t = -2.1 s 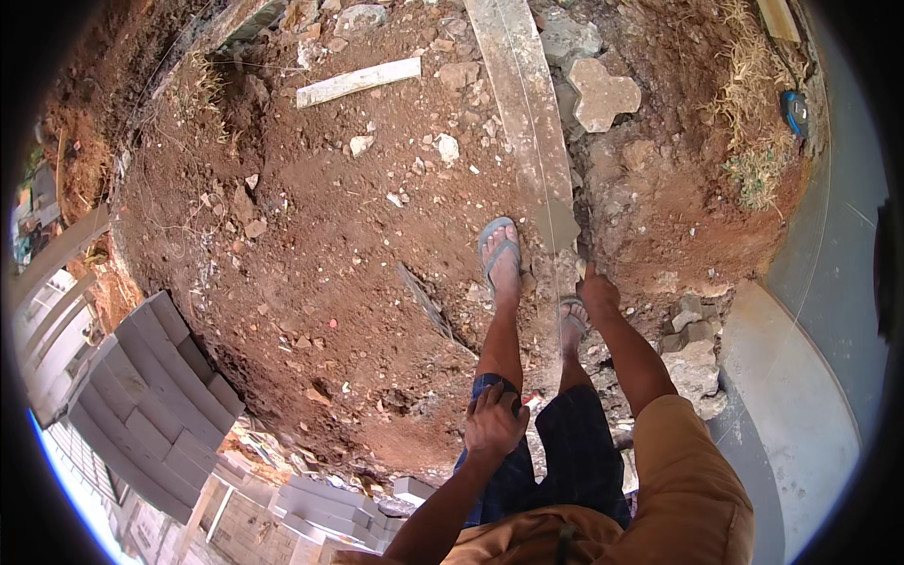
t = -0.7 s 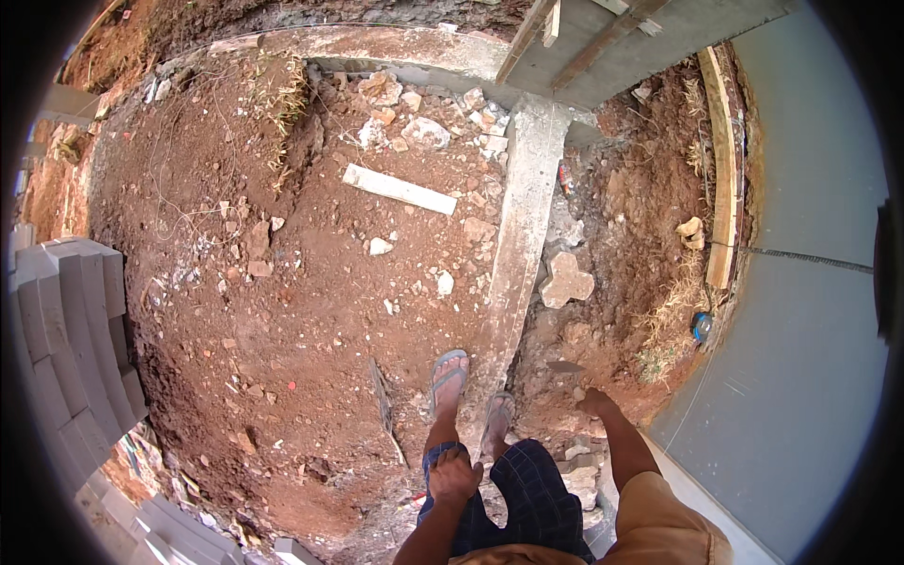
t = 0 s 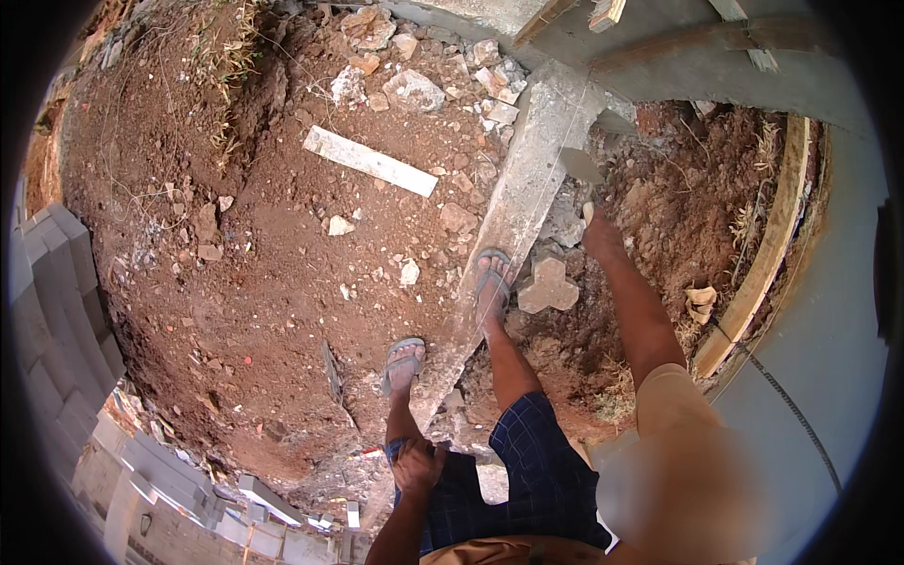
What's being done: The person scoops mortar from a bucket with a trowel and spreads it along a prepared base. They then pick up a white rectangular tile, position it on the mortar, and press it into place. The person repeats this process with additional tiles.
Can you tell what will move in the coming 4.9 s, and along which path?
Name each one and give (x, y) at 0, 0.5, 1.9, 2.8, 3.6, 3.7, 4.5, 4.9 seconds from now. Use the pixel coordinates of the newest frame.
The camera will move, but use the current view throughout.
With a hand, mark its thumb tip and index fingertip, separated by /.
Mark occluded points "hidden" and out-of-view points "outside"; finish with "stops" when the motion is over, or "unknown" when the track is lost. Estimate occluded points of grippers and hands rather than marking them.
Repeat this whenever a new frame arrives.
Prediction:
metal trowel with wooden handle: (585, 175) (563, 242) (603, 321) hidden hidden hidden (333, 547) (369, 554)
left hand: (441, 453)/(419, 447) (458, 459)/(447, 459) (469, 447)/(452, 434) (395, 496)/(396, 482) (513, 493)/(519, 479) (511, 495)/(518, 480) outside (426, 552)/(429, 545)
right hand: (594, 227)/(600, 215) (595, 286)/(596, 259) (616, 344)/(627, 324) (494, 298)/(520, 283) (272, 474)/(261, 463) (278, 464)/(263, 452) (333, 547)/(326, 539) (367, 561)/(361, 555)

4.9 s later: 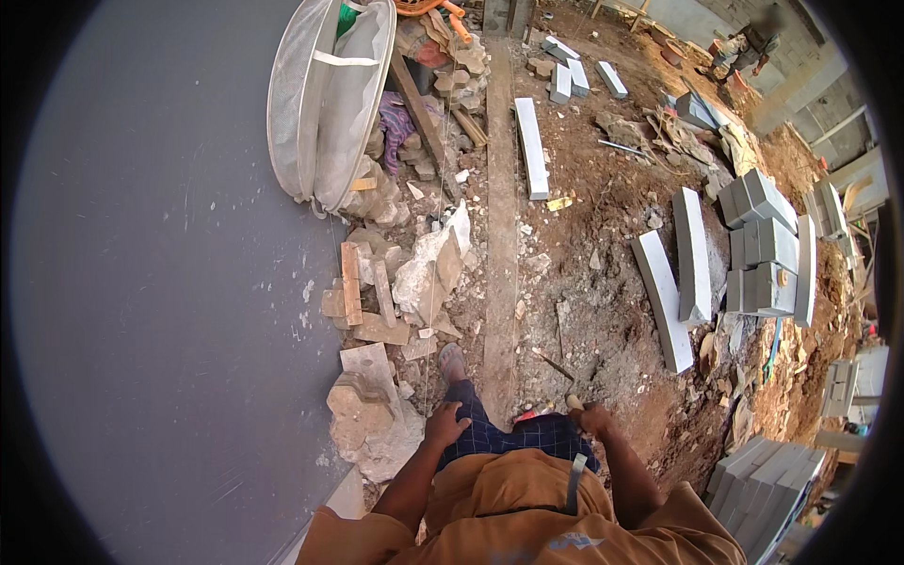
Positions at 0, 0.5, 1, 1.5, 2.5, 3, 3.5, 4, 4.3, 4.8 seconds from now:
metal trowel with wooden handle: (562, 376) (507, 293) (491, 316) (503, 329) (502, 371) (486, 411) (484, 436) (477, 439) (480, 439) (463, 444)
left hand: (470, 421)/(460, 403) (484, 429)/(471, 418) (483, 430)/(473, 426) (480, 432)/(470, 428) (474, 431)/(466, 429) (470, 424)/(464, 423) (465, 423)/(457, 422) stops
right hand: (571, 411)/(576, 418) (504, 318)/(515, 317) (496, 330)/(503, 328) (501, 349)/(511, 348) (497, 392)/(502, 390) (483, 423)/(493, 424) (476, 448)/(487, 452) (461, 453)/(469, 461) (463, 445)/(467, 455) (465, 450)/(461, 456)

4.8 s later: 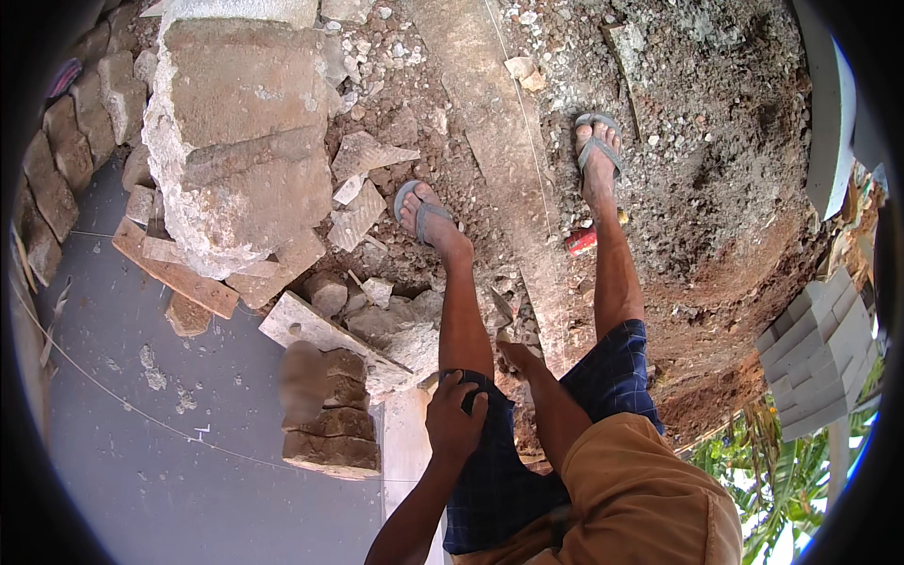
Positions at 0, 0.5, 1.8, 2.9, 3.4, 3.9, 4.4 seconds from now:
metal trowel with wooden handle: (504, 312) (536, 290) (450, 159) (467, 177) (753, 163) (823, 113) hidden
left hand: (483, 397)/(472, 386) (483, 395)/(473, 386) (496, 379)/(484, 374) (494, 362)/(482, 357) (441, 329)/(411, 295) (350, 228)/(344, 204) unknown
right hand: (510, 324)/(506, 335) (520, 313)/(515, 324) (466, 216)/(488, 196) (490, 234)/(503, 229) (761, 234)/(771, 236) (826, 184)/(819, 199) unknown

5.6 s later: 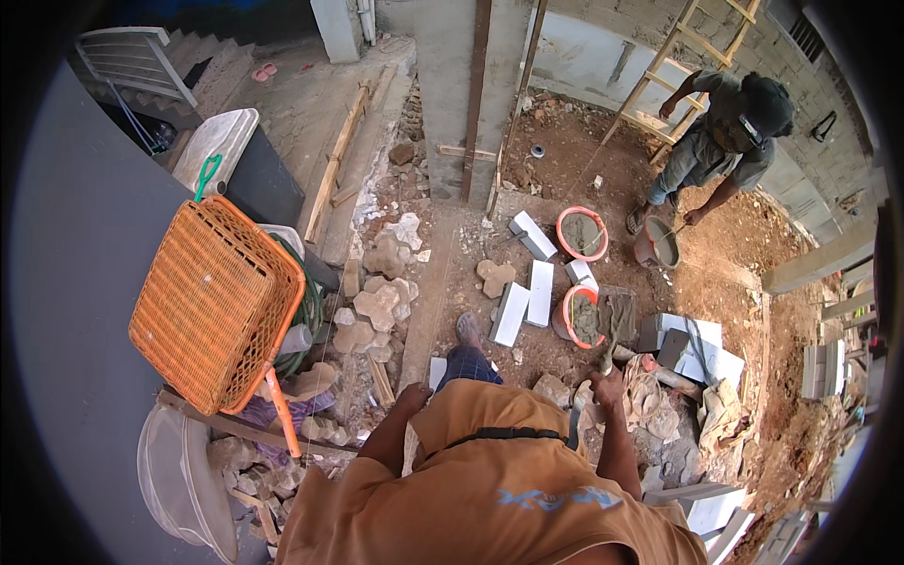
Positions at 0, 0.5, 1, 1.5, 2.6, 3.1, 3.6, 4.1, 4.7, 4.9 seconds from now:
metal trowel with wooden handle: (616, 325) (616, 338) (623, 220) (616, 215) (484, 256) (466, 376) (485, 278) (480, 311) (495, 308) (492, 290)
orange mortar bucket with yellow handle: (582, 233) (582, 233) (582, 233) (582, 233) (491, 295) (477, 311) stops
left hand: (432, 392)/(432, 389) (436, 297)/(435, 299) (455, 332)/(453, 335) (499, 424)/(494, 429) (538, 380)/(521, 381) (543, 376)/(532, 379) (520, 361)/(514, 366) (529, 338)/(527, 344) (549, 340)/(549, 348) (554, 343)/(553, 351)
right hand: (593, 373)/(595, 370) (617, 373)/(621, 380) (616, 247)/(616, 253) (604, 225)/(604, 232) (504, 282)/(510, 286) (489, 358)/(473, 349) (507, 268)/(505, 264) (508, 303)/(502, 298) (501, 304)/(512, 307) (514, 293)/(513, 289)

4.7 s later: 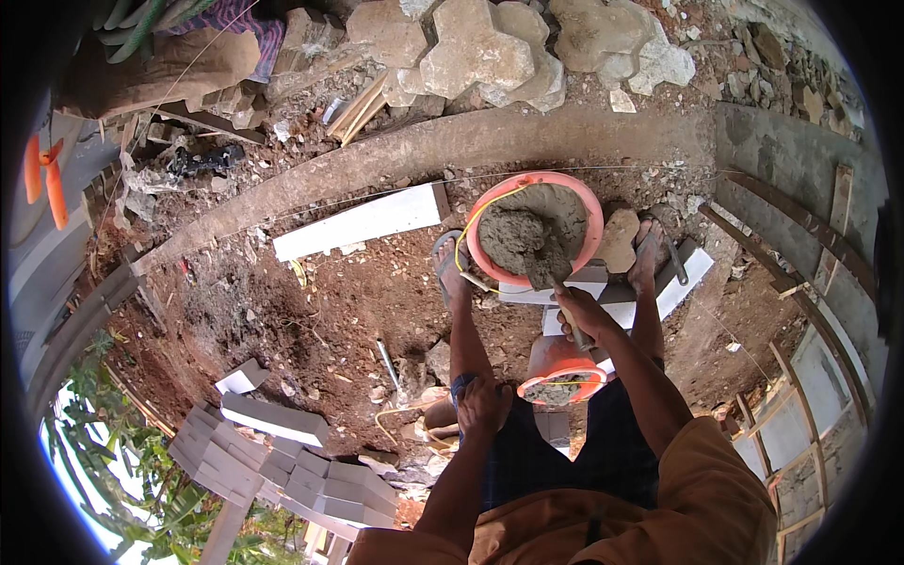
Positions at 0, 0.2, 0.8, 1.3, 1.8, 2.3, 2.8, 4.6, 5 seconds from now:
metal trowel with wooden handle: (551, 271) (584, 264) (605, 254) (543, 247) (555, 254) (715, 159) (607, 254) (626, 235) (533, 260)
left hand: (506, 390)/(496, 384) (505, 390)/(494, 384) (503, 395)/(495, 393) (508, 399)/(498, 396) (500, 394)/(490, 392) (478, 391)/(467, 390) (495, 389)/(487, 387) (496, 400)/(489, 399) (498, 389)/(488, 389)
right hand: (560, 287)/(557, 302) (582, 319)/(591, 308) (599, 295)/(611, 277) (533, 270)/(540, 267) (562, 308)/(566, 293) (695, 149)/(692, 156) (617, 289)/(624, 266) (661, 282)/(665, 267) (536, 277)/(542, 278)

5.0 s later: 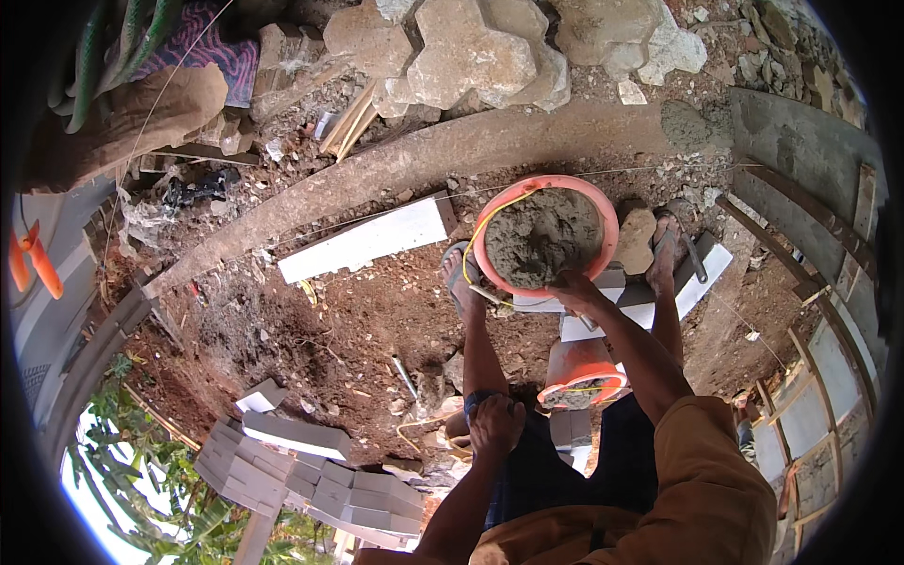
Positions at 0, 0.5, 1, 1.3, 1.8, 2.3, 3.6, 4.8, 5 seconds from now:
metal trowel with wooden handle: (545, 268) (553, 260) (655, 197) (653, 120) (650, 189) (702, 146) (639, 136) (533, 268) (565, 266)
right hand: (550, 286)/(556, 286) (587, 294)/(585, 278) (704, 229)/(701, 209) (687, 147)/(687, 129) (660, 235)/(668, 233) (697, 183)/(704, 181) (651, 170)/(648, 180) (570, 313)/(560, 293) (611, 310)/(597, 279)

